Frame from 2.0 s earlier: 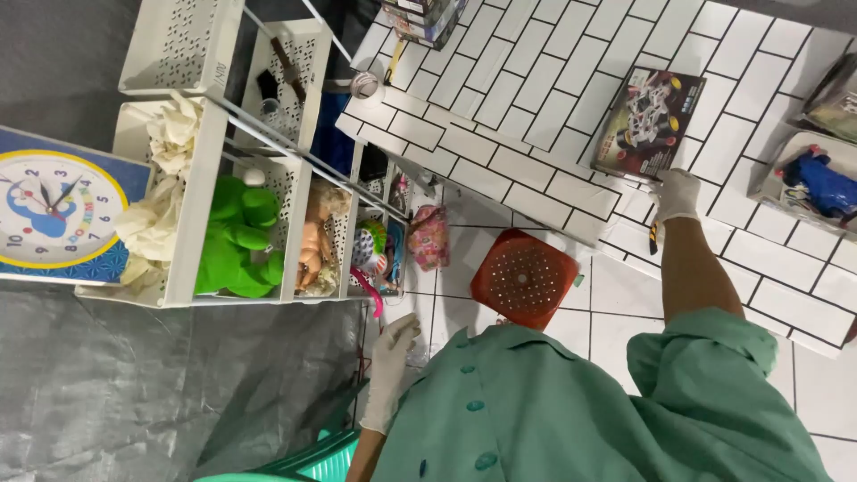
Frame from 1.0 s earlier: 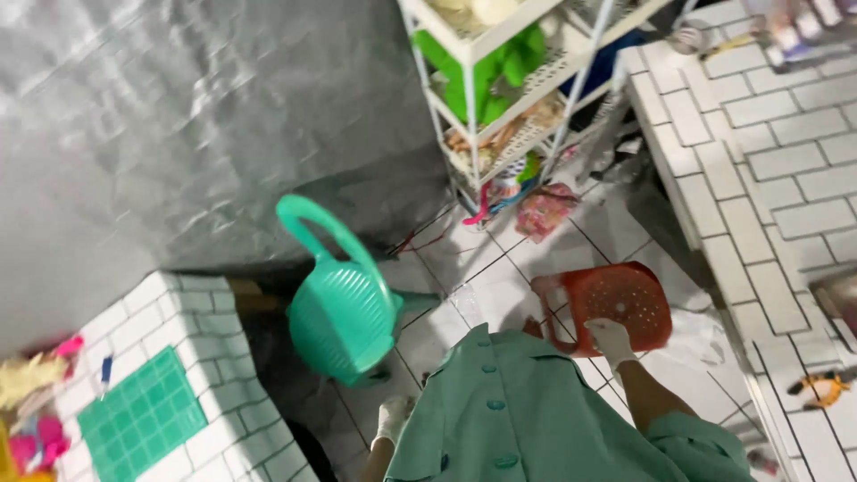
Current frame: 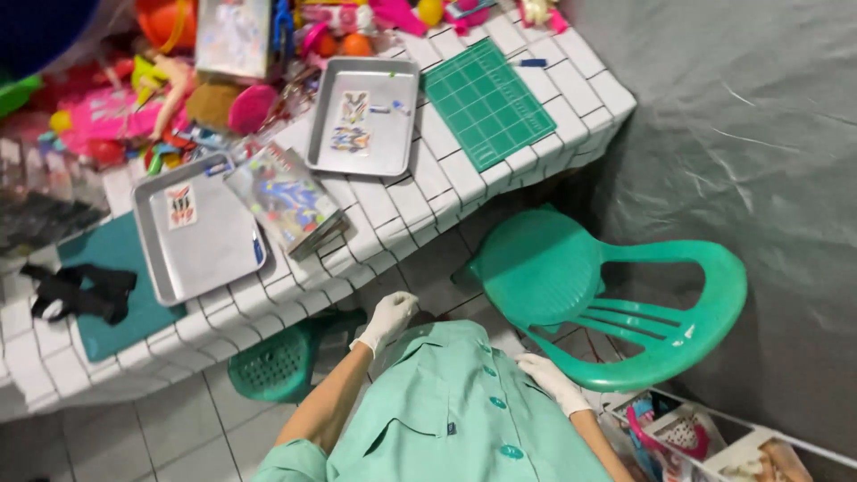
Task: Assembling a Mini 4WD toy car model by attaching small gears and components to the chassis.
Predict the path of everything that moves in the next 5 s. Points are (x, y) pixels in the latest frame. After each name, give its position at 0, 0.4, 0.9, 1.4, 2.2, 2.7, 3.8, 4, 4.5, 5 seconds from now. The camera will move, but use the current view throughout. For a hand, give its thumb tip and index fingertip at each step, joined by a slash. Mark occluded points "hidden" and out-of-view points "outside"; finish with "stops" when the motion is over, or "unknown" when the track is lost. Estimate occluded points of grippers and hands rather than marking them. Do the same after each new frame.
Mars Adventurer box lid: (233, 36) (233, 36) (233, 36) (235, 16) (334, 16) (457, 85) (484, 87) (484, 86) (478, 86) (477, 89)
left hand: (414, 299)/(417, 307) (417, 237)/(405, 200) (383, 119)/(361, 73) (215, 22)/(186, 28) (319, 36)/(314, 40) (426, 91)/(429, 100) (431, 78)/(420, 79) (433, 90)/(426, 84) (447, 94)/(438, 85) (442, 99)/(431, 90)
right hand: (519, 363)/(511, 359) (483, 229)/(487, 199) (428, 117)/(433, 81) (410, 84)/(414, 57) (453, 70)/(440, 51) (462, 86)/(458, 76) (494, 64)/(484, 59) (495, 54)/(485, 50) (490, 71)/(480, 51) (490, 65)/(481, 52)

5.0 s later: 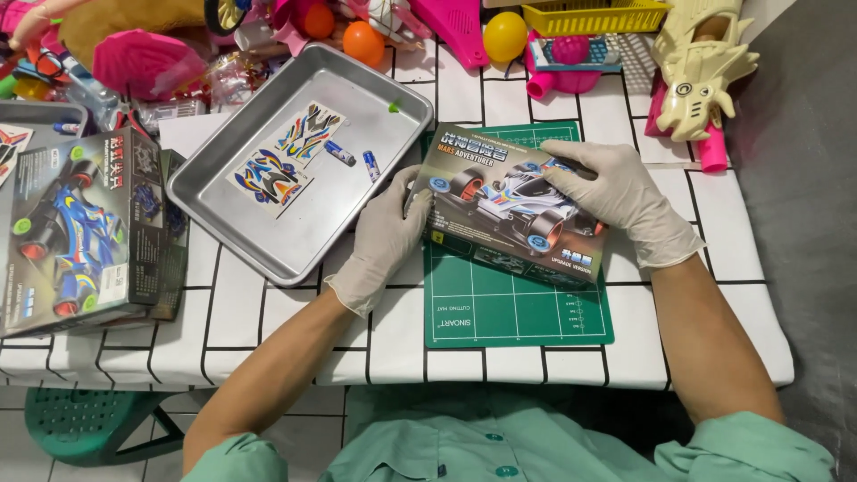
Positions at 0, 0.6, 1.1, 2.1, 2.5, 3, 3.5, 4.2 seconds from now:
left hand: (428, 198)/(424, 170) (430, 217)/(421, 178) (430, 218)/(422, 178) (433, 214)/(422, 207) (437, 210)/(417, 174) (442, 236)/(409, 177) (435, 214)/(411, 194) (442, 216)/(413, 183)
right hand: (550, 177)/(545, 148) (557, 165)/(549, 152) (552, 169)/(546, 156) (548, 186)/(543, 152) (541, 234)/(538, 153) (540, 211)/(531, 161) (540, 199)/(533, 162) (547, 182)/(538, 156)

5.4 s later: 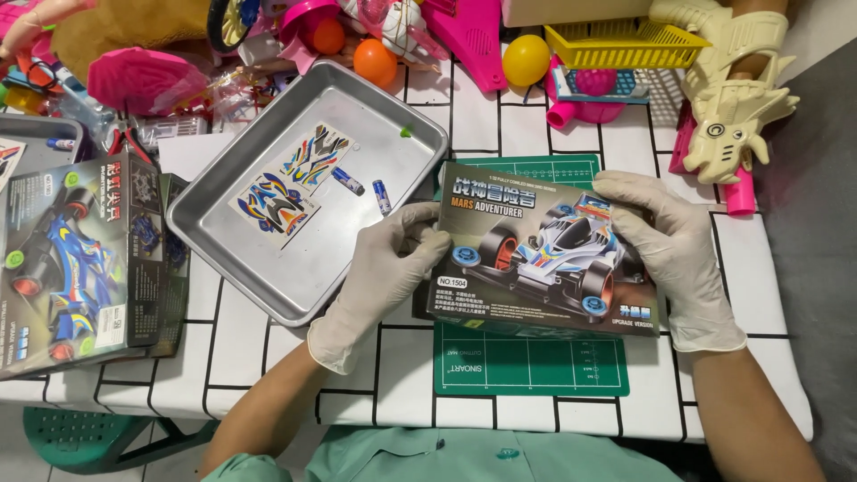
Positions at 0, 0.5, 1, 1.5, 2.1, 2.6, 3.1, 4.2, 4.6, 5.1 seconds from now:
Mars Adventurer box lid: (546, 249) (521, 188) (531, 167) (752, 4) outside (614, 57) stops
grey cardboard box bottom: hidden (503, 287) (503, 287) (497, 272) (509, 273) (511, 268) (514, 264) (514, 255) (411, 187) (245, 157)
black car chassis: hidden (539, 282) (539, 282) (539, 282) (539, 282) (539, 282) (539, 282) (545, 275) (456, 198) (320, 157)
white-backed sticker sheet: hidden (553, 309) (553, 309) (553, 309) (553, 309) (553, 309) (553, 309) (556, 310) (478, 229) (389, 172)
blue car body shell: hidden hidden hidden (526, 238) (526, 238) (526, 238) (526, 238) (531, 228) (435, 149) (291, 113)
left hand: (444, 235)/(449, 213) (413, 221)/(406, 182) (396, 211)/(382, 165) (412, 222)/(408, 201) (412, 223)/(403, 220) (421, 237)/(395, 255) (426, 246)/(397, 266) (428, 224)/(442, 220) (322, 195)/(337, 171) (203, 176)/(161, 131)
right hand: (610, 211)/(600, 188) (656, 217)/(633, 170) (663, 225)/(681, 163) (785, 48)/(821, 3) (771, 53)/outside (704, 117)/(697, 95) (603, 228)/(601, 206) (637, 213)/(622, 196) (614, 203)/(595, 196) (577, 228)/(562, 223)

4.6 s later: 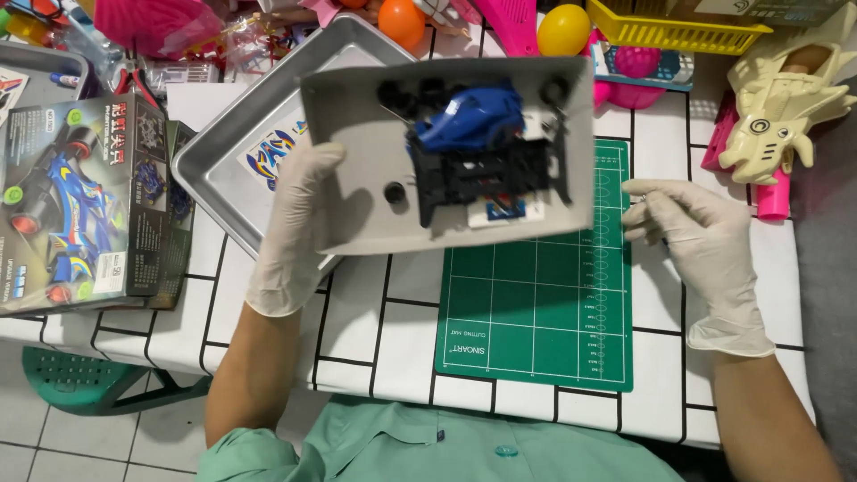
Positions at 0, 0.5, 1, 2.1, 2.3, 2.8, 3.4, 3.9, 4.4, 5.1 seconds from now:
grey cardboard box bottom: (449, 154) (271, 103) (281, 105) (298, 92) (273, 92) (361, 119) (465, 174) (553, 98) (653, 55) outside
black car chassis: (489, 173) (345, 115) (375, 157) (374, 143) stops
white-backed sticker sheet: (506, 209) (416, 138) (330, 70) (371, 92) stops
blue car body shell: (469, 118) (317, 65) (378, 110) hidden hidden hidden hidden hidden (401, 119) (401, 119)
left hand: (345, 156)/(361, 133) (219, 125)/(177, 71) (256, 135)/(195, 92) (267, 140)/(241, 111) (264, 136)/(204, 123) (280, 138)/(266, 97) (366, 145)/(367, 111) (341, 145)/(388, 129) (376, 164)/(404, 148) (376, 163)/(395, 151)
right hand: (650, 196)/(629, 186) (605, 219)/(589, 212) (604, 221)/(590, 213) (603, 225)/(588, 214) (601, 225)/(587, 213) (583, 229)/(588, 188) (574, 235)/(568, 222) (672, 188)/(654, 187) unknown

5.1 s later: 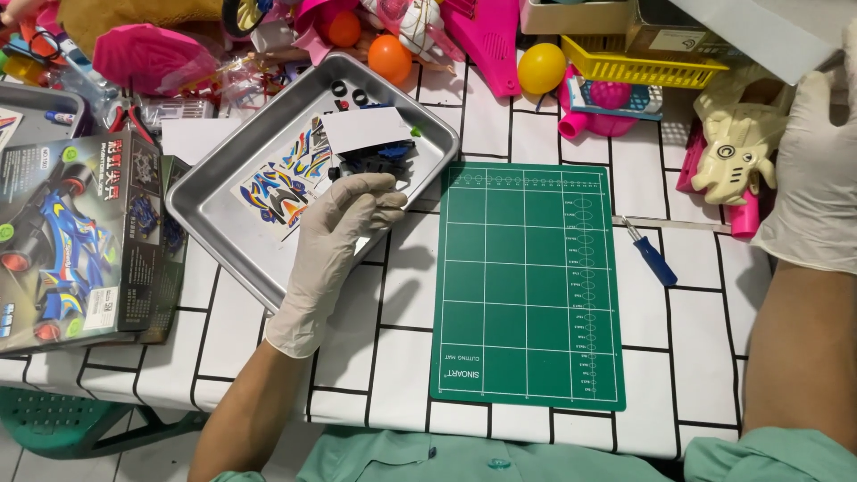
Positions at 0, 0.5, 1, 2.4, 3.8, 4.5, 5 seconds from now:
grey cardboard box bottom: (763, 33) (746, 40) (724, 49) (724, 49) hidden hidden hidden
black car chassis: (375, 163) (375, 163) (375, 163) (326, 150) (521, 258) (529, 255) (528, 255)
left hand: (370, 196)/(388, 183) (347, 186)/(361, 173) (333, 187)/(331, 162) (274, 157)/(255, 145) (511, 206)/(511, 189) (505, 268)/(515, 245) (507, 270)/(517, 253)

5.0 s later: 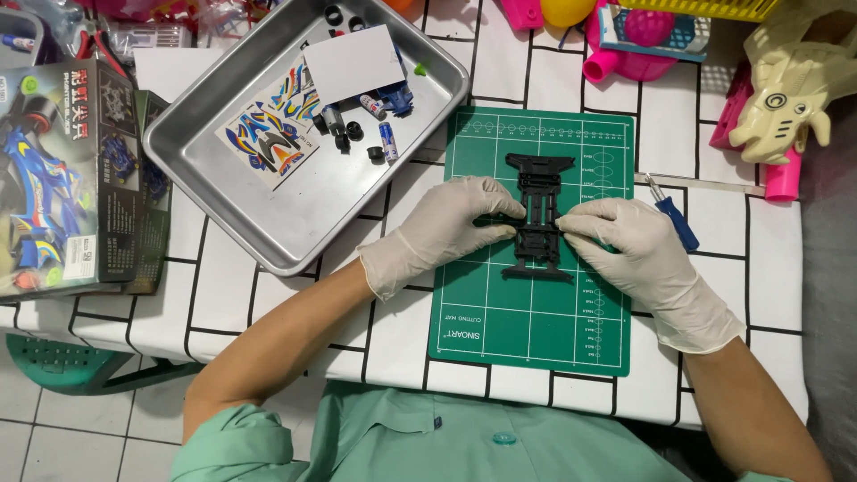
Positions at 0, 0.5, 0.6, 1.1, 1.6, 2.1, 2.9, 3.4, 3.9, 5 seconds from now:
white-backed sticker sheet: (354, 63) (354, 63) (354, 63) (354, 63) (348, 50) (242, 71) (261, 132) (270, 162) stops
left hand: (514, 233)/(527, 213) (490, 182)/(489, 174) (438, 135)/(437, 129) (337, 128)/(339, 113) (324, 114)/(332, 82) (193, 59)/(178, 44) (323, 109)/(292, 56) (319, 91)/(299, 37) (314, 93)/(327, 60) (307, 79)/(309, 66)

